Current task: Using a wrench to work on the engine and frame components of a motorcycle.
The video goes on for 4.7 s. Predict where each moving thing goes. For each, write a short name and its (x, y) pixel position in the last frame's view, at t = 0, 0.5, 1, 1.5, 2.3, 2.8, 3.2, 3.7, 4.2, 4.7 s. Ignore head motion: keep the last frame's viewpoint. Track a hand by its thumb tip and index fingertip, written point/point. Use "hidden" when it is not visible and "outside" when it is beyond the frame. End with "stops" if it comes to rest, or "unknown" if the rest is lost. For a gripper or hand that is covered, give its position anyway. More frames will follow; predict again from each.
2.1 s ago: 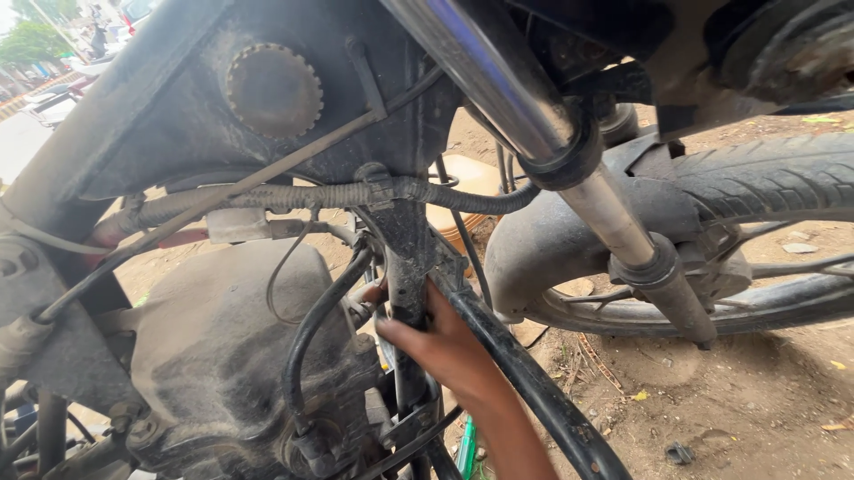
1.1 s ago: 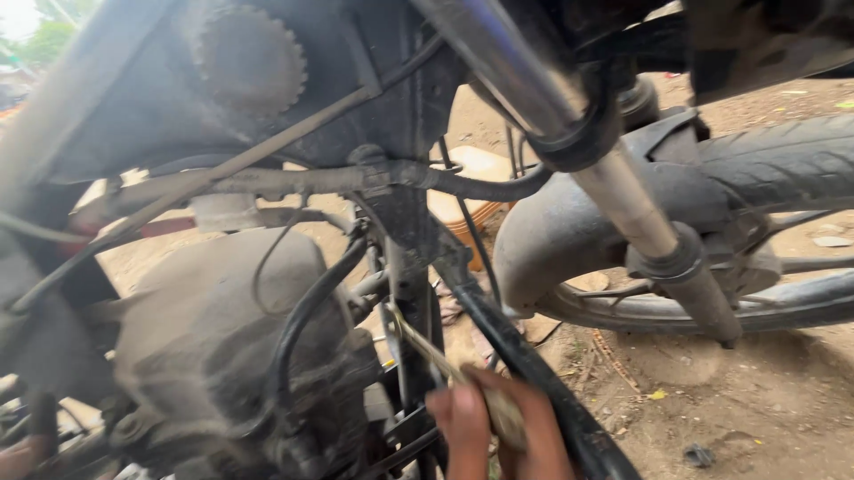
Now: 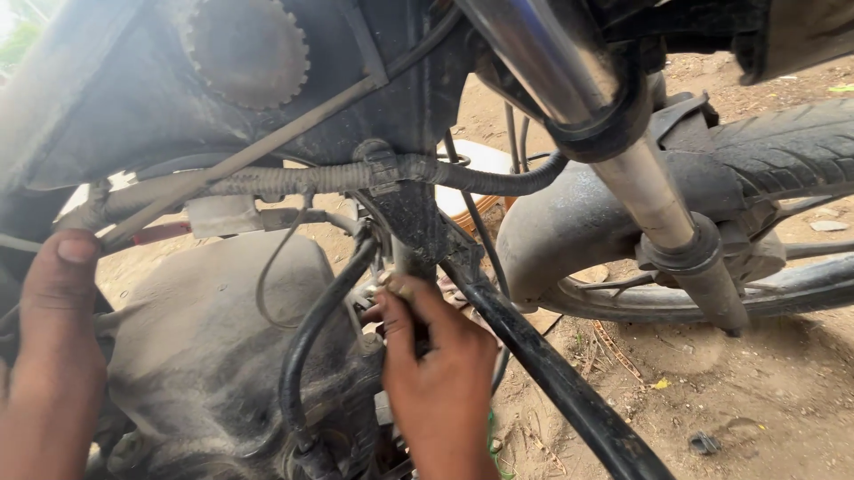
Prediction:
metal open-ended wrench: (398, 289) (445, 352) (423, 329) (423, 316) (411, 299) (428, 360) (429, 328) (402, 272) (399, 273) (433, 368)
left hand: (91, 245)/(100, 270) (93, 250)/(99, 304) (95, 257)/(92, 261) (89, 264)/(71, 279) (103, 266)/(67, 260) (88, 276)/(74, 274) (94, 249)/(63, 249) (97, 265)/(46, 257) (97, 262)/(80, 268) (88, 272)/(65, 287)
right hand: (387, 299)/(386, 283) (446, 369)/(448, 353) (428, 342)/(428, 323) (428, 323)/(426, 310) (409, 308)/(404, 297) (438, 372)/(441, 363) (434, 336)/(433, 329) (395, 280)/(400, 271) (397, 292)/(404, 285) (430, 369)/(436, 356)

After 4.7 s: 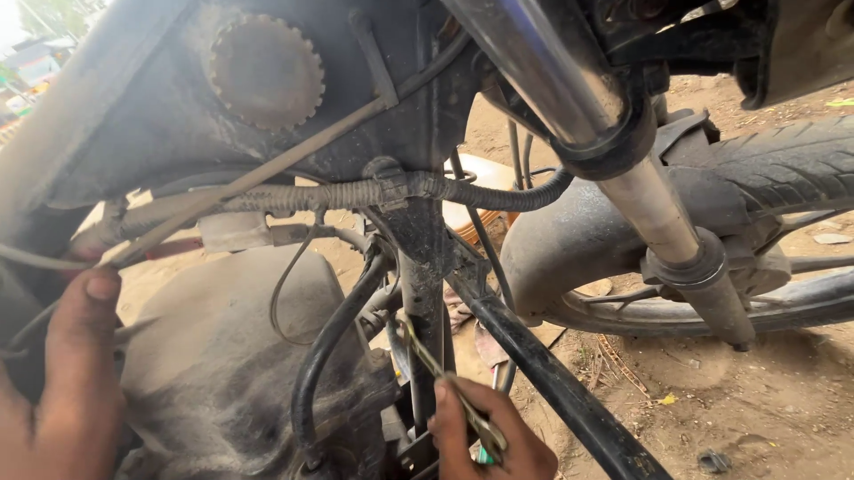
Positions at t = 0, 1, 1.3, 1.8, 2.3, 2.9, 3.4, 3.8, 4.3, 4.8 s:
metal open-ended wrench: (448, 384) (440, 315) (430, 297) (425, 331) (435, 363) (436, 347) (426, 281) (428, 314) (441, 380) (440, 340)
left hand: (110, 284)/(84, 297) (127, 275)/outside (129, 278)/outside (117, 284)/(9, 234) (125, 287)/(66, 268) (127, 306)/outside (132, 311)/outside (123, 316)/outside (124, 313)/outside (122, 320)/outside
right hand: (445, 385)/(451, 371) (422, 314)/(426, 309) (413, 304)/(414, 303) (419, 338)/(421, 329) (431, 370)/(434, 357) (418, 342)/(425, 334) (407, 306)/(405, 292) (410, 327)/(417, 315) (428, 386)/(433, 360) (422, 347)/(425, 330)

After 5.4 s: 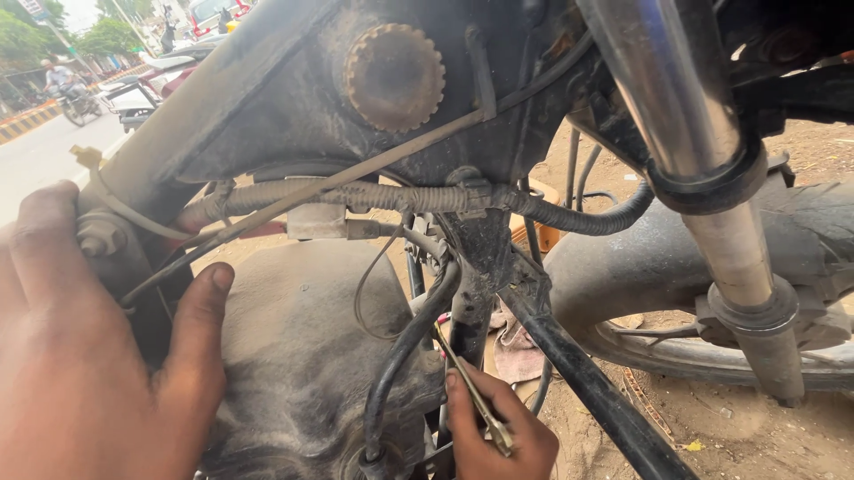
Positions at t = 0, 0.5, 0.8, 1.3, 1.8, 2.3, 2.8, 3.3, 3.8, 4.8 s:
metal open-ended wrench: (470, 387) (492, 377) (488, 339) (479, 374) (483, 376) (492, 343) (482, 395) (495, 376) (471, 304) (491, 372)
right hand: (454, 376)/(459, 360) (477, 372)/(484, 360) (469, 340)/(475, 329) (465, 371)/(467, 369) (469, 374)/(475, 358) (471, 344)/(476, 331) (475, 394)/(483, 391) (480, 374)/(485, 367) (451, 320)/(462, 312) (473, 367)/(474, 358)

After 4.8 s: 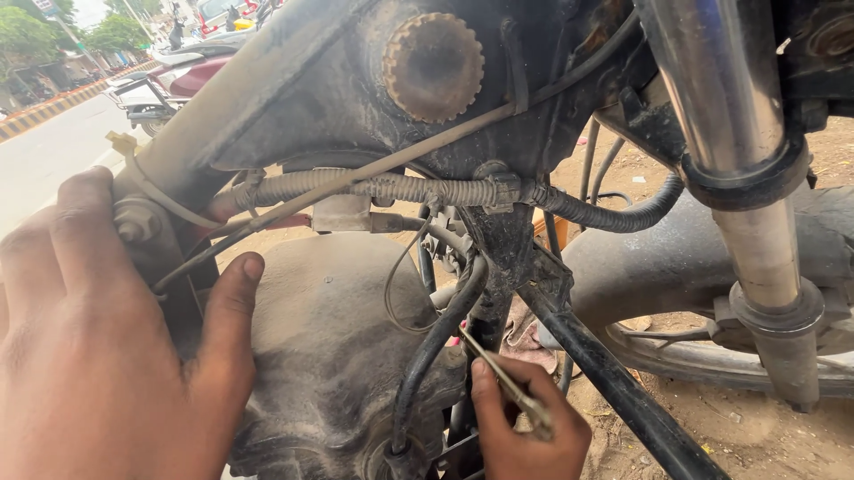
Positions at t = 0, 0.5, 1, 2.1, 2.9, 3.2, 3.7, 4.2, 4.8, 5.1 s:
metal open-ended wrench: (503, 376) (501, 290) (495, 389) (493, 291) (508, 377) (510, 360) (506, 306) (504, 376) (524, 392) (574, 390)
left hand: (242, 273)/(81, 175) (240, 280)/(71, 177) (233, 274)/(79, 180) (241, 284)/(69, 182) (240, 280)/(71, 180) (247, 280)/(78, 181) (255, 286)/(89, 191) (247, 270)/(70, 184) (233, 341)/(197, 336) (217, 334)/(146, 329)
right hand: (484, 369)/(486, 361) (467, 321)/(477, 317) (485, 386)/(492, 376) (468, 324)/(481, 312) (492, 375)/(499, 365) (489, 349)/(498, 341) (474, 324)/(485, 316) (478, 362)/(486, 355) (491, 365)/(501, 379) (539, 362)/(547, 365)

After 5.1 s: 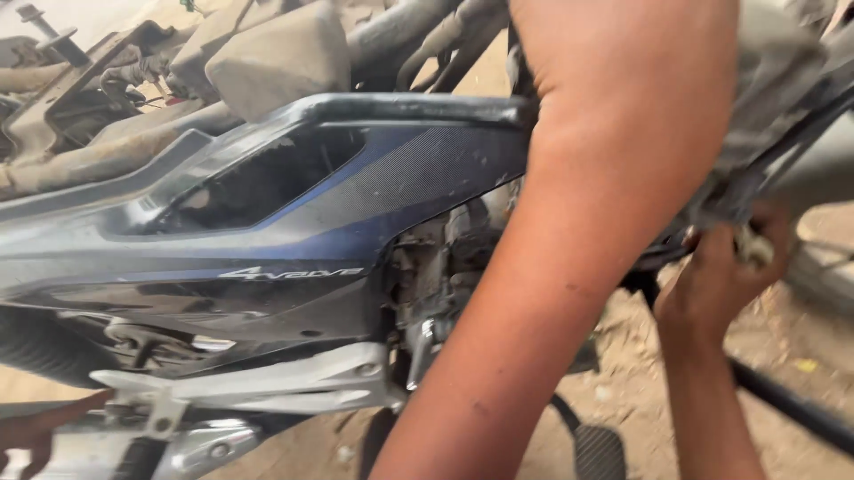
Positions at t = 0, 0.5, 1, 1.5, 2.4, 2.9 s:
metal open-ended wrench: (750, 244) (692, 242) (684, 209) (704, 181) (644, 203) (674, 208)
left hand: (531, 23)/outside outside outside outside outside outside
right hand: (718, 212)/(733, 214) (667, 223)/(674, 228) (668, 197)/(676, 197) (688, 175)/(695, 170) (638, 210)/(645, 201) (663, 207)/(673, 194)

